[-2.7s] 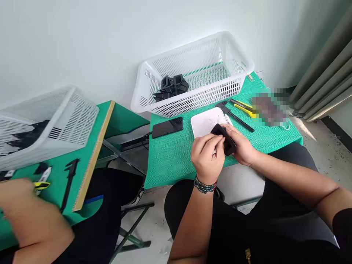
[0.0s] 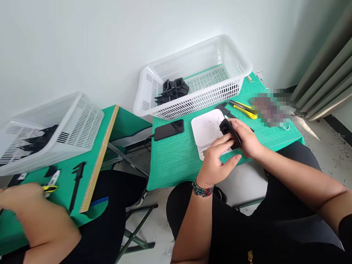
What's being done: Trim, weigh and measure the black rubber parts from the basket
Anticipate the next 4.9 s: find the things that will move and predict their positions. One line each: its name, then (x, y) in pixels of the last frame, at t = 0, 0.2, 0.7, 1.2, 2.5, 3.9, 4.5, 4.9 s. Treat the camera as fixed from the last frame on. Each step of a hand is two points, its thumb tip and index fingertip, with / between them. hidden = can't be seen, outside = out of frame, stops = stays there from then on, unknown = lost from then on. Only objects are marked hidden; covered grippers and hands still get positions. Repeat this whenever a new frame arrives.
black rubber part: (230, 133) (229, 137) (239, 127) (240, 130) (213, 148) (191, 135) (202, 138) (204, 144)
crumpled black cloth scrap: hidden hidden (152, 165) (175, 162) (181, 149) stops
white marker with black cap: (226, 117) (226, 117) (226, 117) (226, 117) (226, 117) (221, 132) (245, 135) (250, 132)
left hand: (241, 154)/(240, 142) (227, 161)/(235, 154) (118, 153)/(137, 154) (185, 157)/(173, 142) (232, 154)/(209, 128) (185, 136)/(197, 139) (191, 132)/(203, 147) (198, 139)/(205, 150)
right hand: (228, 122)/(225, 124) (226, 124)/(223, 126) (233, 117)/(228, 125) (237, 112)/(224, 123) (217, 140)/(203, 134) (223, 139)/(220, 118) (231, 133)/(228, 132) (234, 134)/(232, 134)

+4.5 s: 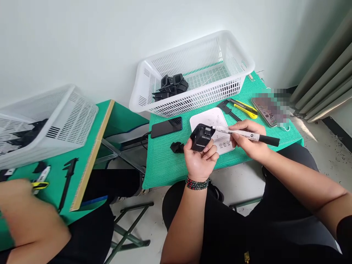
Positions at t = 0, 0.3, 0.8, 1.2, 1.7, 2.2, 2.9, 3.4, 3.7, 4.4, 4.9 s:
black rubber part: (201, 137) (202, 144) (206, 151) (197, 157) (204, 133) (217, 141) (218, 138) (227, 145) (213, 138) (208, 134) (210, 137)
white marker with black cap: (246, 135) (252, 133) (253, 131) (259, 115) (243, 144) (240, 140) (249, 146) (253, 141) (252, 148) (251, 152) (253, 154)
left hand: (189, 130)/(202, 147) (197, 138)/(204, 149) (199, 148)/(208, 153) (189, 150)/(199, 158) (200, 142)/(210, 144) (214, 148)/(219, 153) (216, 145)/(220, 152) (220, 151)/(226, 155) (200, 133)/(212, 153) (201, 139)/(204, 149) (200, 140)/(200, 152)
right hand: (231, 133)/(229, 131) (235, 134)/(233, 134) (241, 133)/(237, 136) (248, 113)/(241, 110) (227, 145)/(226, 140) (229, 138)/(225, 134) (233, 141)/(231, 144) (238, 138)/(235, 133) (237, 145)/(234, 141) (231, 148)/(231, 152) (234, 150)/(236, 156)

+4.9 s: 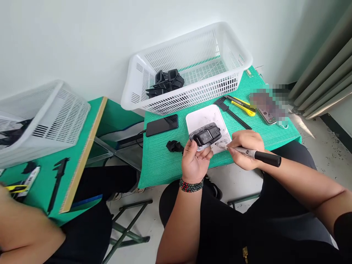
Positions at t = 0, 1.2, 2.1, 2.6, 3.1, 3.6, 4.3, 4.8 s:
black rubber part: (206, 136) (206, 134) (205, 133) (204, 136) (202, 134) (193, 133) (193, 131) (212, 128)
white marker with black cap: (250, 153) (251, 150) (251, 155) (248, 144) (249, 142) (238, 138) (227, 125) (226, 117)
left hand: (195, 139)/(196, 151) (202, 142)/(193, 134) (201, 145)/(194, 132) (199, 146)/(191, 135) (198, 145)/(192, 135) (190, 144)/(183, 137) (191, 142)/(175, 125) (212, 143)/(200, 126)
right hand: (230, 149)/(233, 155) (233, 147)/(235, 154) (231, 152)/(232, 155) (226, 148)/(234, 153) (231, 142)/(233, 147) (224, 139)/(233, 146) (233, 122)/(222, 121) (222, 134)/(216, 118)

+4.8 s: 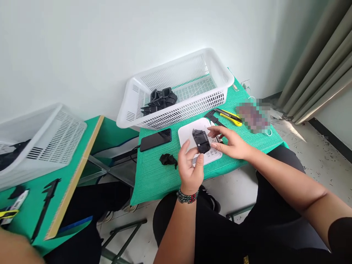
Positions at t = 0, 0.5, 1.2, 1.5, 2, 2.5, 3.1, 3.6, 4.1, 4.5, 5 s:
black rubber part: (201, 141) (203, 143) (201, 145) (201, 146) (192, 141) (175, 66) (205, 88) (211, 89) stops
left hand: (202, 155)/(189, 140) (203, 158)/(195, 145) (200, 155)/(195, 143) (203, 157)/(193, 141) (193, 154)/(176, 142) (174, 74)/(149, 69) (204, 93)/(199, 80) (209, 99)/(208, 88) (209, 98)/(210, 90) (213, 95)/(210, 91) (209, 99)/(210, 92)
right hand: (210, 145)/(205, 131) (206, 149)/(202, 142) (205, 150)/(202, 142) (206, 152)/(201, 143) (202, 156)/(195, 132) (194, 172)/(212, 164) (186, 179)/(205, 167) (185, 183)/(202, 175) (185, 182)/(199, 176) stops

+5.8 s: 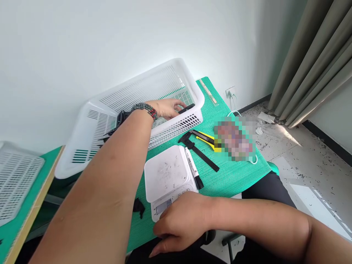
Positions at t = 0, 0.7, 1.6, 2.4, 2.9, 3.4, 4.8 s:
black rubber part: hidden hidden hidden hidden (129, 75) (163, 175) outside
left hand: (183, 123)/(189, 111) (187, 123)/(190, 110) (152, 97)/(138, 99) unknown
right hand: outside/(170, 239) outside/(166, 244) (159, 256)/(176, 230) (169, 245)/(181, 224) (161, 219)/(165, 208) (174, 181)/(177, 173) outside/(156, 250)

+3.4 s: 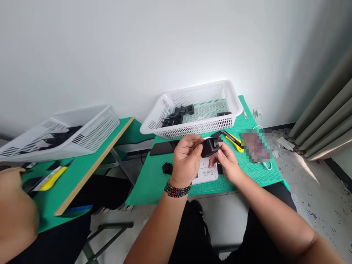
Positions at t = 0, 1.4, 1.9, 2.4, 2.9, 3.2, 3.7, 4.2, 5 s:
black rubber part: (210, 147) (196, 207) (210, 193) (199, 159) (198, 169) (198, 166) (194, 171) (198, 161) (192, 152)
right hand: (217, 151)/(213, 152) (207, 208)/(194, 189) (224, 185)/(205, 180) (206, 163)/(205, 155) (200, 181)/(206, 160) (200, 177)/(206, 157) (197, 179)/(205, 164) (201, 167)/(209, 153) (194, 147)/(200, 160)

